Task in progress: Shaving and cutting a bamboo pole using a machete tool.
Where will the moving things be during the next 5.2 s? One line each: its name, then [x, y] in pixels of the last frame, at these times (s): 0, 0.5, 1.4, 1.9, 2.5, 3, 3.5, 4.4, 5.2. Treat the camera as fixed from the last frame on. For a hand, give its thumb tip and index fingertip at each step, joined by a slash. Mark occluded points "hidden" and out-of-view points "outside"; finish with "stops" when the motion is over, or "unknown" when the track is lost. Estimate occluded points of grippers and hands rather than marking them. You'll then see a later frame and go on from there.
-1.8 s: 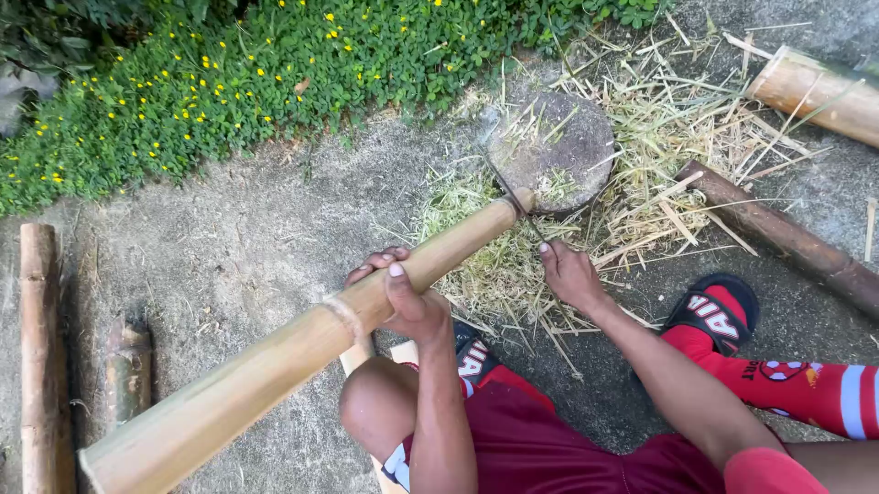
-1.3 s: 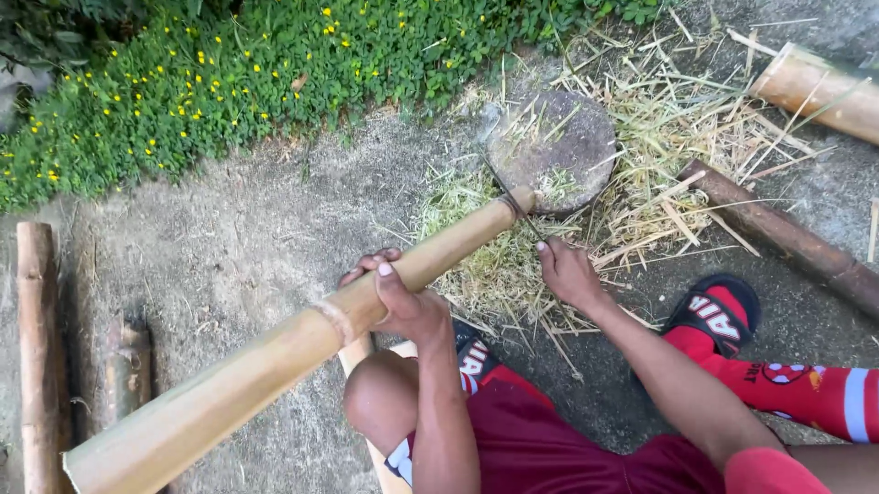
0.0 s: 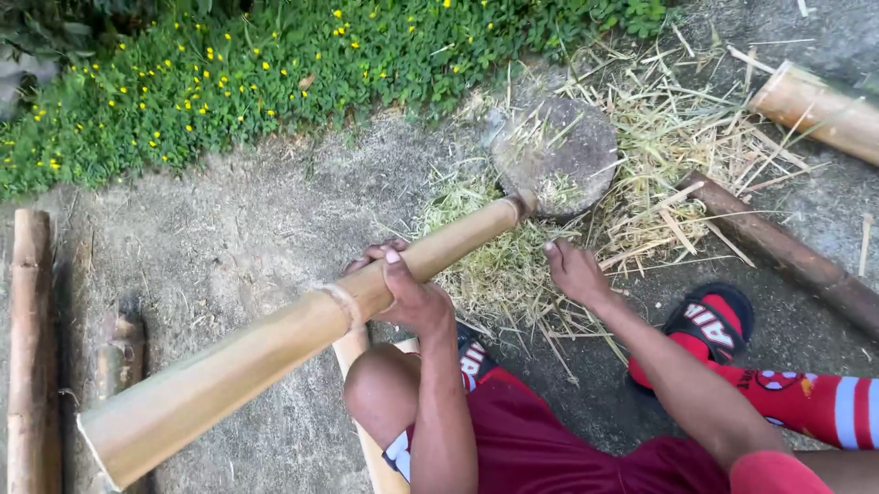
long shaved bamboo pole: [327, 316] [330, 318] [345, 328] [334, 324] [335, 316] [340, 324] stops
machete: [526, 213] [521, 219] [539, 208] [535, 203] [530, 203] [535, 204] [541, 202] [541, 203] [530, 199]
left hand: [393, 255]/[358, 263] [394, 261]/[365, 267] [427, 280]/[385, 272] [411, 273]/[384, 265] [420, 271]/[392, 257] [431, 277]/[405, 263] [435, 283]/[409, 263] [433, 282]/[403, 265] [431, 278]/[400, 264]
right hand: [552, 244]/[554, 258] [549, 251]/[548, 267] [570, 252]/[574, 256] [559, 234]/[558, 259] [556, 235]/[560, 259] [559, 237]/[561, 264] [566, 229]/[569, 261] [558, 235]/[554, 262] [552, 237]/[555, 267]

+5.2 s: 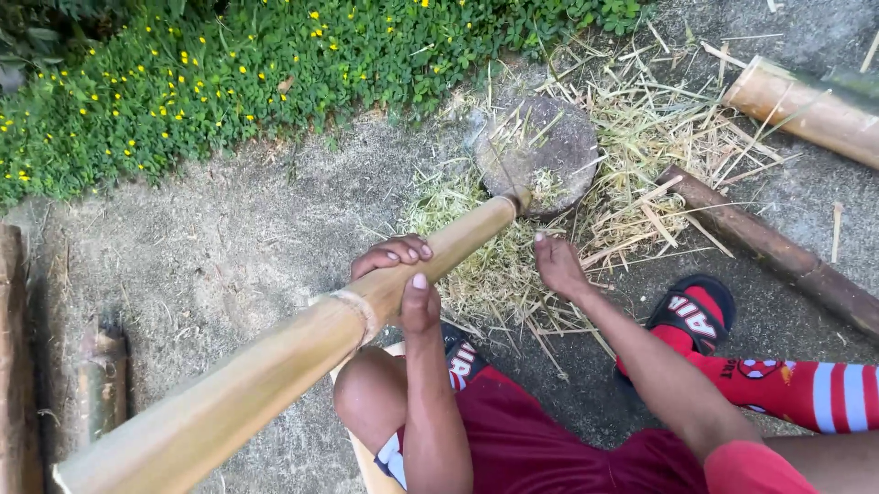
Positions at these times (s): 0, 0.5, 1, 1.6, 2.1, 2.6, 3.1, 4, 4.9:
long shaved bamboo pole: [330, 324] [329, 325] [328, 331] [327, 336] [318, 327] [319, 322] [316, 322] [313, 329] [308, 329]
left hand: [421, 274]/[389, 260] [415, 273]/[382, 260] [412, 277]/[382, 265] [410, 287]/[379, 273] [392, 272]/[364, 268] [394, 270]/[361, 267] [383, 269]/[355, 271] [385, 267]/[357, 266] [382, 273]/[352, 272]
right hand: [538, 236]/[541, 266] [535, 232]/[535, 259] [533, 236]/[537, 263] [531, 232]/[535, 261] [530, 241]/[535, 268] [526, 241]/[532, 265] [527, 241]/[526, 267] [525, 235]/[522, 258] [532, 241]/[522, 241]

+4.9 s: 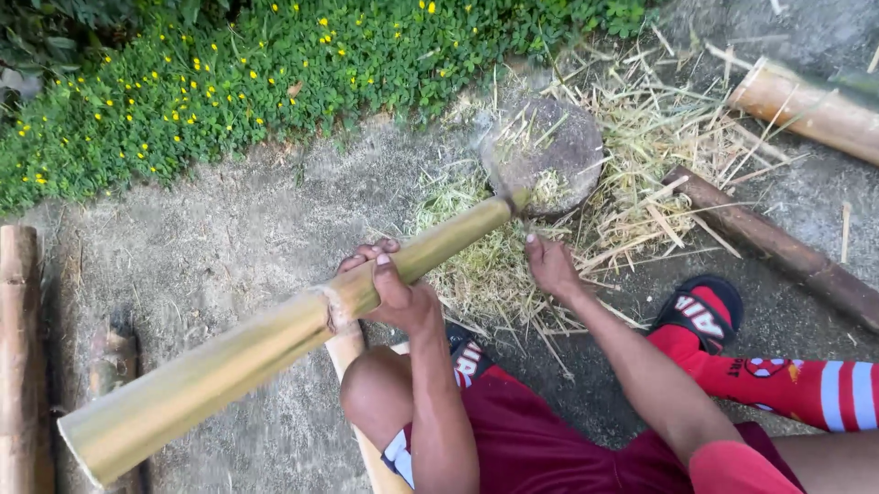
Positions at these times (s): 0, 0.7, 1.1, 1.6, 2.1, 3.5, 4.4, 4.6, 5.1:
long shaved bamboo pole: [313, 316] [313, 319] [316, 319] [313, 315] [320, 313] [311, 319] [298, 309] [294, 301] [318, 316]
machete: [514, 204] [524, 207] [524, 205] [506, 211] [506, 211] [502, 209] [599, 203] [686, 184] [556, 245]
left hand: [384, 262]/[355, 261] [386, 264]/[352, 261] [384, 264]/[354, 265] [376, 253]/[352, 262] [390, 253]/[365, 260] [363, 263]/[353, 269] [367, 268]/[330, 268] [356, 273]/[320, 271] [387, 267]/[358, 270]
right hand: [532, 237]/[522, 238] [545, 236]/[542, 263] [544, 232]/[545, 261] [526, 239]/[529, 266] [524, 245]/[525, 260] [522, 243]/[524, 264] [613, 237]/[605, 237] [706, 218]/[713, 220] [583, 270]/[584, 276]

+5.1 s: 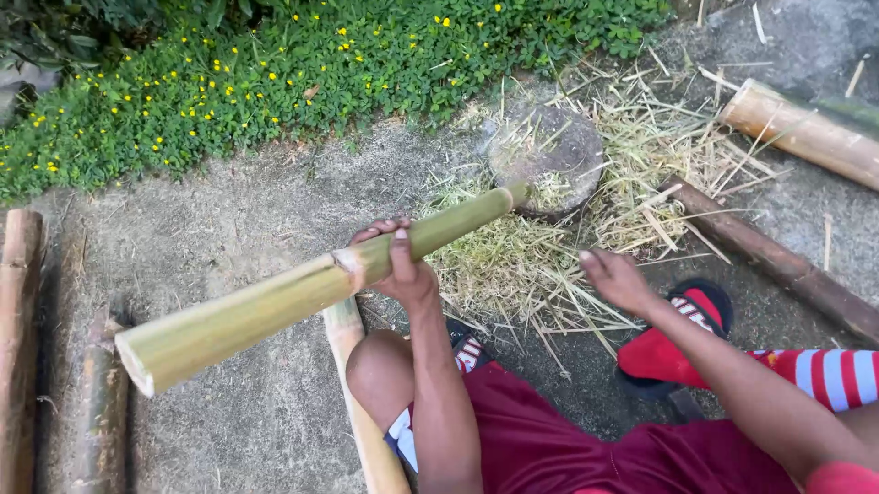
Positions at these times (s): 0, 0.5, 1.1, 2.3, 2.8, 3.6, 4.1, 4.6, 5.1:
machete: [556, 233] [511, 205] [512, 209] [510, 214] [499, 208] [513, 210] [512, 212] [528, 203] [522, 205]
right hand: [582, 256]/[582, 265] [529, 232]/[534, 256] [534, 233]/[533, 245] [536, 239]/[545, 267] [526, 239]/[535, 261] [536, 236]/[542, 265] [535, 234]/[536, 260] [544, 222]/[546, 254] [541, 230]/[539, 254]

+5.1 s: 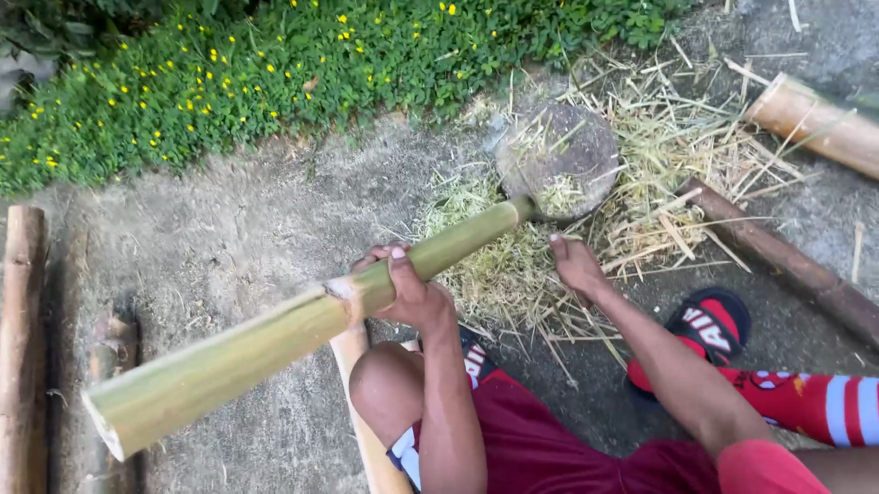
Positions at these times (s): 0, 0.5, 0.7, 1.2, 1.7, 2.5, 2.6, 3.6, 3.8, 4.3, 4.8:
long shaved bamboo pole: [327, 309] [321, 301] [321, 300] [320, 305] [318, 298] [318, 295] [317, 292] [341, 307] [339, 309] [339, 312] [342, 303]
left hand: [397, 253]/[371, 258] [392, 247]/[370, 253] [393, 247]/[370, 252] [388, 248]/[364, 257] [386, 241]/[361, 252] [380, 248]/[358, 255] [385, 255]/[345, 257] [423, 258]/[388, 248] stops
right hand: [555, 237]/[552, 261] [551, 244]/[550, 269] [556, 245]/[557, 272] [550, 232]/[553, 261] [545, 248]/[547, 277] [556, 245]/[554, 253] [560, 248]/[561, 245] [559, 243]/[558, 251] [548, 240]/[546, 244] [555, 241]/[554, 247] [558, 245]/[557, 252]

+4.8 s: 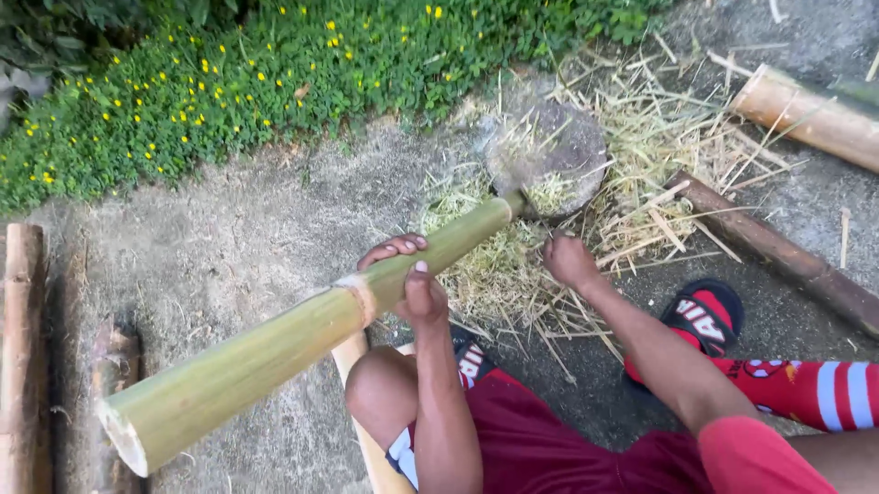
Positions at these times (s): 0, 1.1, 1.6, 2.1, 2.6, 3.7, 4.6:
right hand: [553, 244]/[551, 252] [535, 244]/[539, 246] [544, 250]/[545, 257] [546, 246]/[545, 253] [551, 245]/[552, 251] [542, 246]/[542, 248] [538, 253]/[536, 257]

